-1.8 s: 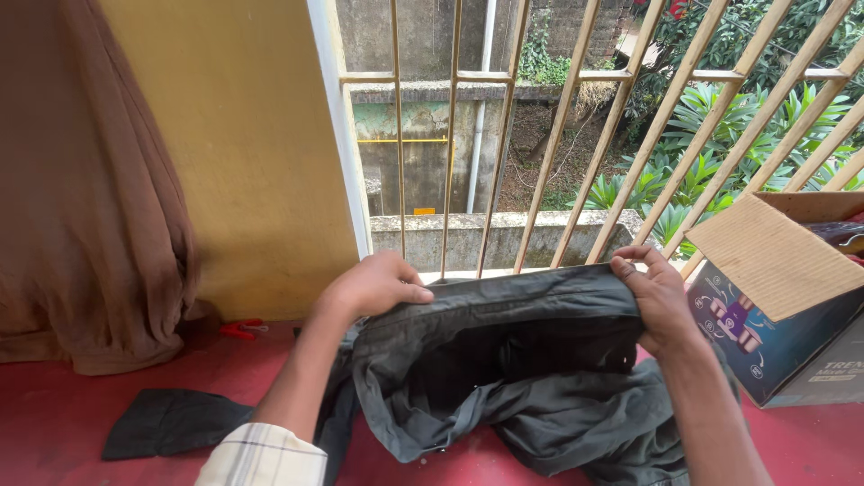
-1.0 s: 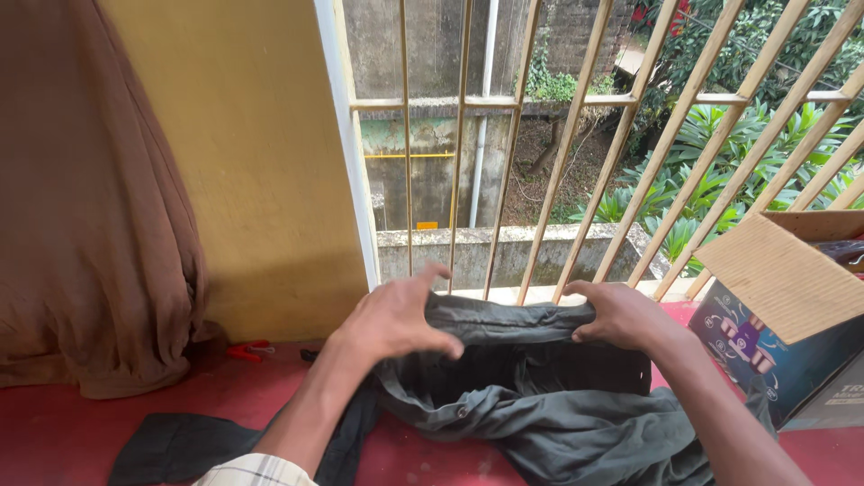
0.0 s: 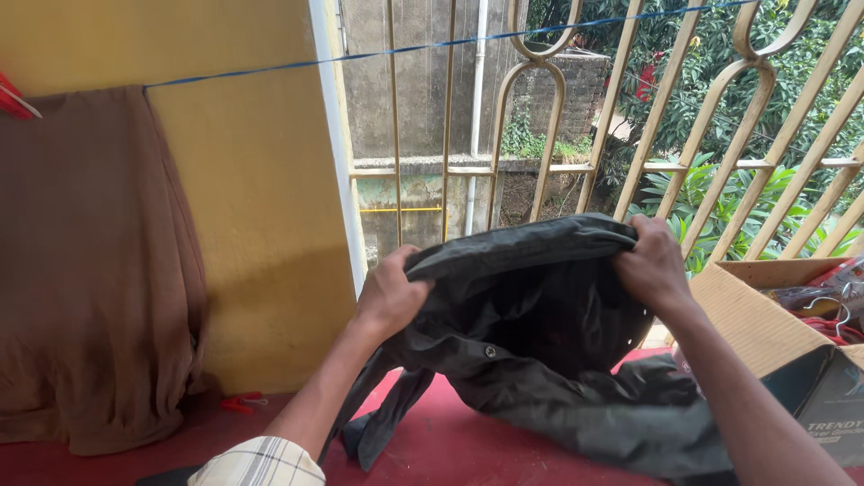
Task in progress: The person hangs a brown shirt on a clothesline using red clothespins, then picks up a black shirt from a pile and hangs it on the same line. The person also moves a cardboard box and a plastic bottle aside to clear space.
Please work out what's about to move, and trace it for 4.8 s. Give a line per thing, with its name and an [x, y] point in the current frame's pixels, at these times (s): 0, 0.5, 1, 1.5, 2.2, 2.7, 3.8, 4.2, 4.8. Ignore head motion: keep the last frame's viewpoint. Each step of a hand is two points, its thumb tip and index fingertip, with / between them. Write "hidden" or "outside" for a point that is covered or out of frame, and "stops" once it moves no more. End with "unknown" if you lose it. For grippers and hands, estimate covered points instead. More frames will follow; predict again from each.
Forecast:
black button-up shirt: [527, 337] [513, 330] [472, 273] [462, 274] [472, 284] [430, 275] [421, 289] [448, 317] [466, 316]
left hand: [433, 277]/[426, 257] [386, 244]/[397, 227] [368, 142]/[347, 115] [345, 183]/[336, 137] [493, 163]/[474, 120] [415, 94]/[417, 83] [455, 107]/[456, 90] [471, 142]/[472, 158] [514, 199]/[493, 213]
right hand: [613, 238]/[626, 238] [625, 210]/[631, 194] [626, 136]/[613, 132] [598, 153]/[604, 133] [569, 125]/[579, 76] [497, 219]/[492, 171] [525, 225]/[557, 141] [510, 214]/[515, 154] [554, 187]/[553, 126]

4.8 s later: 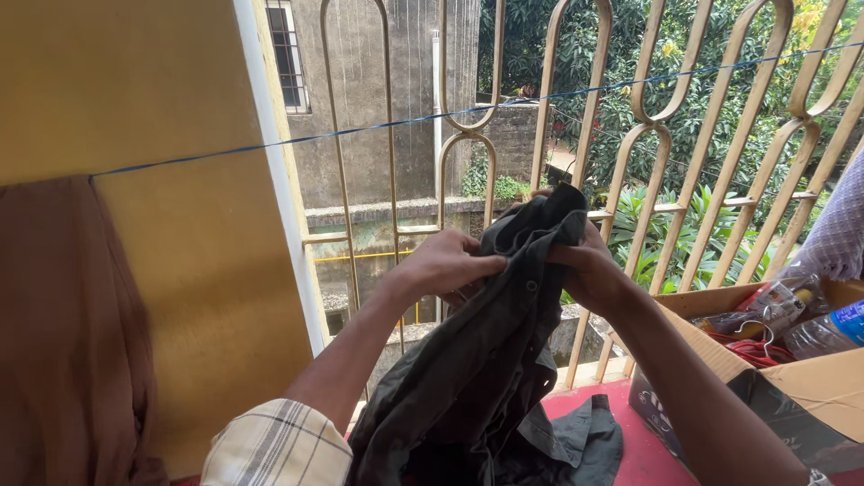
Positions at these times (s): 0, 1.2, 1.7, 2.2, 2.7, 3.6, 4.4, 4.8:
black button-up shirt: [473, 371] [455, 360] [484, 349] [478, 344] [441, 316] [419, 267] [455, 249] [452, 222]
left hand: [506, 259]/[488, 271] [431, 214]/[439, 203] [457, 243]/[462, 207] [376, 230]/[409, 238] [348, 229]/[364, 198] [331, 166]/[321, 152] [448, 113]/[433, 124] [433, 107]/[422, 108]
right hand: [540, 249]/[534, 194] [516, 270]/[498, 243] [537, 213]/[534, 200] [535, 223]/[542, 207] [505, 204]/[504, 179] [493, 112]/[499, 105] [500, 73]/[506, 69] [507, 38]/[527, 40]

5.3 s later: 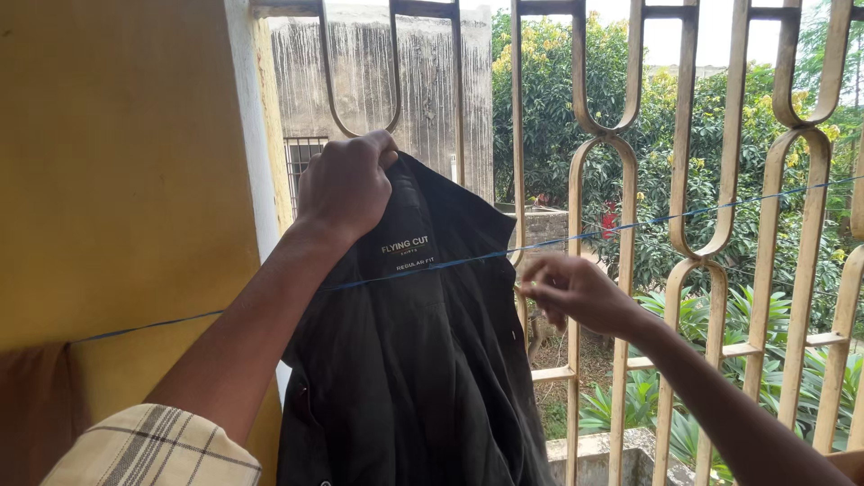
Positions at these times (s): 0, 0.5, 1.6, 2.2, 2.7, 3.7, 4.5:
black button-up shirt: [412, 351] [426, 338] [466, 305] [445, 294] [467, 287] [419, 385] [435, 449]
left hand: [390, 153]/[391, 154] [426, 133]/[424, 135] [353, 227]/[353, 175] [347, 149]/[321, 108] [333, 152]/[315, 117] [259, 329]/[281, 312] [325, 322]/[317, 324]
right hand: [526, 289]/[527, 285] [494, 235]/[503, 213] [560, 141]/[560, 122] [604, 202]/[603, 189] [641, 143]/[635, 148] [625, 246]/[589, 256] [606, 277]/[602, 272]

